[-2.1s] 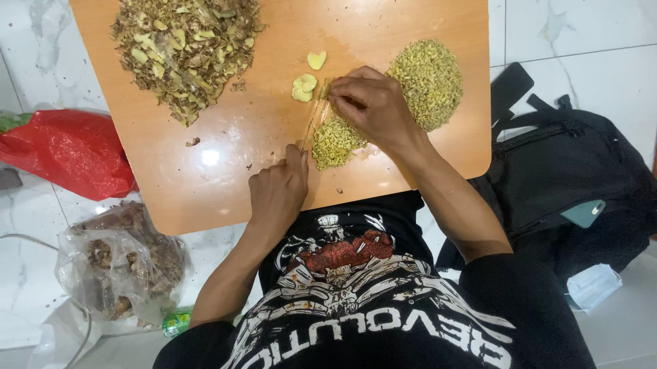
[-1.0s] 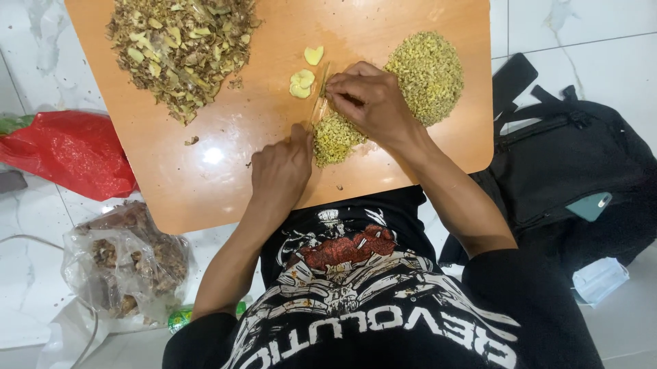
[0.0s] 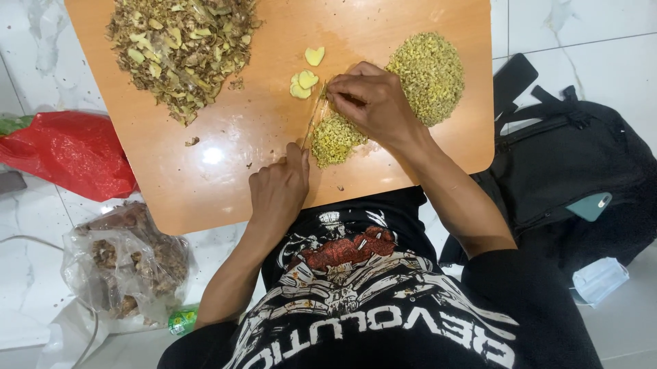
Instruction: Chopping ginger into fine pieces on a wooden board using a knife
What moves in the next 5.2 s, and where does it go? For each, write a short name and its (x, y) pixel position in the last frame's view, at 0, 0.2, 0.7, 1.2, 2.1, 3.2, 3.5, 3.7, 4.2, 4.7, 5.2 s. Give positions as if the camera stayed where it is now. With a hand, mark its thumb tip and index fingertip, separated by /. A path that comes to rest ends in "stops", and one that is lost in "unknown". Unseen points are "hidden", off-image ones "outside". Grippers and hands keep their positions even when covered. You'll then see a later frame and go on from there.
yellow-handled knife: (310, 126) (311, 126) (315, 110) (305, 130) (311, 124) (314, 118) (312, 116) (302, 132) (313, 117) (315, 115) (312, 120)
left hand: (304, 152)/(292, 162) (306, 154)/(294, 163) (316, 132)/(301, 142) (300, 157)/(289, 158) (306, 153)/(295, 163) (308, 145)/(297, 158) (306, 139)/(297, 150) (298, 159)/(283, 167) (303, 147)/(291, 155) (308, 139)/(296, 149) (305, 146)/(290, 154)

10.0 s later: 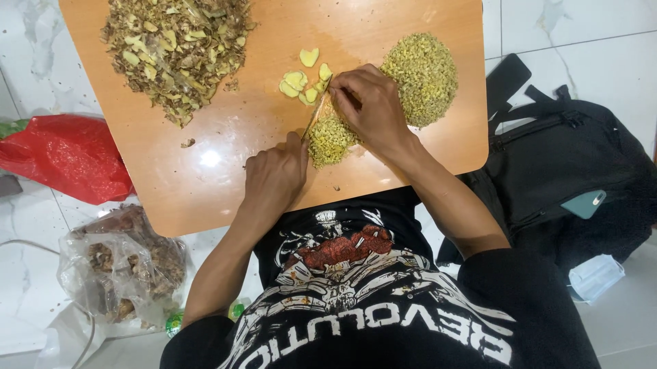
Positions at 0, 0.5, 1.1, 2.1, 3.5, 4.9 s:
yellow-handled knife: (312, 119) (308, 119) (278, 130) (278, 138) (299, 109) (315, 117)
bunch of ginger slices: (294, 84) (294, 84) (294, 84) (310, 49) (309, 40) (309, 40)
left hand: (305, 142)/(292, 150) (299, 145)/(286, 152) (265, 161)/(246, 154) (264, 148)/(254, 147) (287, 147)/(288, 114) (302, 146)/(311, 119)
right hand: (333, 93)/(330, 88) (336, 91)/(333, 88) (337, 96)/(314, 75) (325, 37)/(313, 35) (342, 94)/(339, 90) (340, 93)/(342, 94)

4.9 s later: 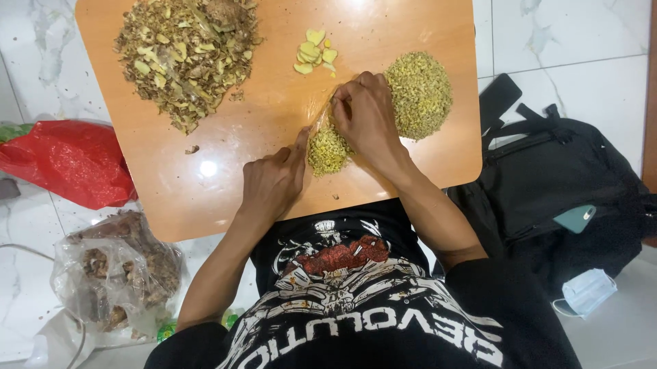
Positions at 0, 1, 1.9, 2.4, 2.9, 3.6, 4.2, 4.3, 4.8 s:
yellow-handled knife: (313, 125) (307, 123) (293, 127) (306, 120) (312, 125) (315, 124) (312, 124) (307, 119) (294, 134)
narrow ginger slice: (330, 68) (330, 68) (326, 74) (329, 91) (328, 110) (330, 109) (330, 113) hidden hidden
left hand: (300, 153)/(310, 127) (299, 156)/(306, 139) (285, 156)/(283, 128) (297, 149)/(302, 131) (298, 155)/(306, 131) (300, 154)/(312, 130) (302, 154)/(308, 132) (295, 148)/(304, 126) (274, 158)/(280, 148)
right hand: (337, 104)/(339, 105) (338, 113)/(330, 104) (340, 77)/(322, 75) (337, 104)/(334, 101) (332, 118)/(331, 121) (334, 118)/(333, 122) (337, 126)/(333, 129) (341, 121)/(335, 124) (341, 64)/(335, 48)

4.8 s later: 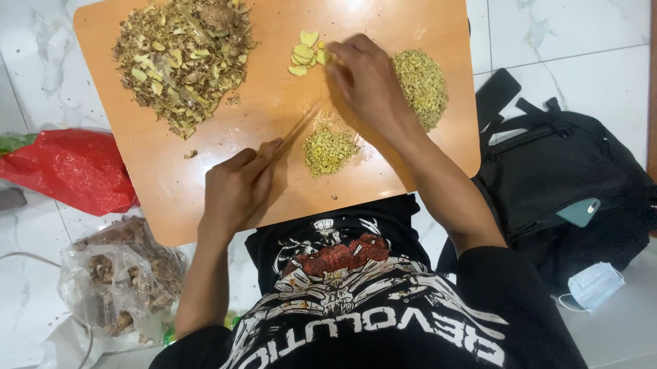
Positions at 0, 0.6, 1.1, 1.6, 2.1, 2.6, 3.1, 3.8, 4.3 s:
yellow-handled knife: (287, 136) (293, 124) (304, 123) (305, 121) (308, 126) (310, 126) (311, 126) (314, 128) (299, 128)
thin ginger slice: (322, 57) (320, 99) (321, 95) (321, 96) (322, 99) (324, 100) stops
left hand: (268, 161)/(274, 151) (287, 152)/(293, 131) (292, 153)/(301, 128) (297, 151)/(303, 125) (300, 153)/(309, 128) (299, 155)/(309, 130) (297, 156)/(304, 130) (301, 157)/(306, 132) (293, 154)/(293, 131)
right hand: (333, 65)/(326, 49) (335, 105)/(326, 105) (328, 104)/(321, 105) (329, 105)/(326, 106) (334, 110)/(329, 109) (337, 111)/(332, 112) (334, 107)/(330, 103) (335, 110)/(330, 105) (334, 106)/(325, 97)

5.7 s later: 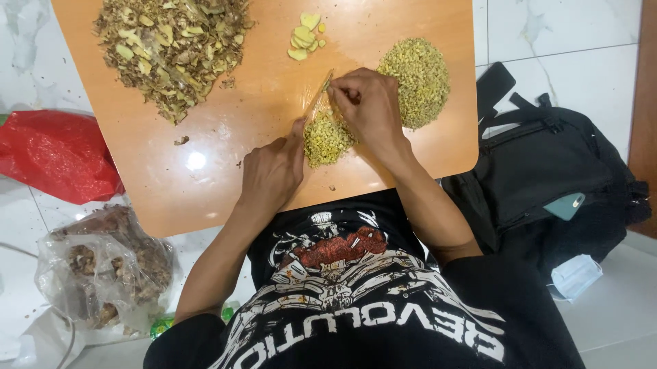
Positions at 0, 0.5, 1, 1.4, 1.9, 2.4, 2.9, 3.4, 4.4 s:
yellow-handled knife: (309, 111) (308, 113) (310, 116) (312, 115) (313, 114) (311, 114) (311, 116) (314, 119) (294, 128)
left hand: (299, 140)/(304, 119) (300, 146)/(304, 136) (301, 147)/(306, 129) (299, 146)/(307, 122) (302, 145)/(307, 120) (300, 146)/(305, 120) (298, 148)/(306, 125) (297, 150)/(308, 127) (266, 151)/(277, 135)
right hand: (335, 95)/(330, 88) (334, 96)/(329, 92) (333, 94)/(333, 96) (332, 97)/(334, 98) (336, 97)/(331, 98) (336, 97)/(332, 96) (337, 96)/(335, 99) (337, 99)/(336, 101) (330, 44)/(325, 37)

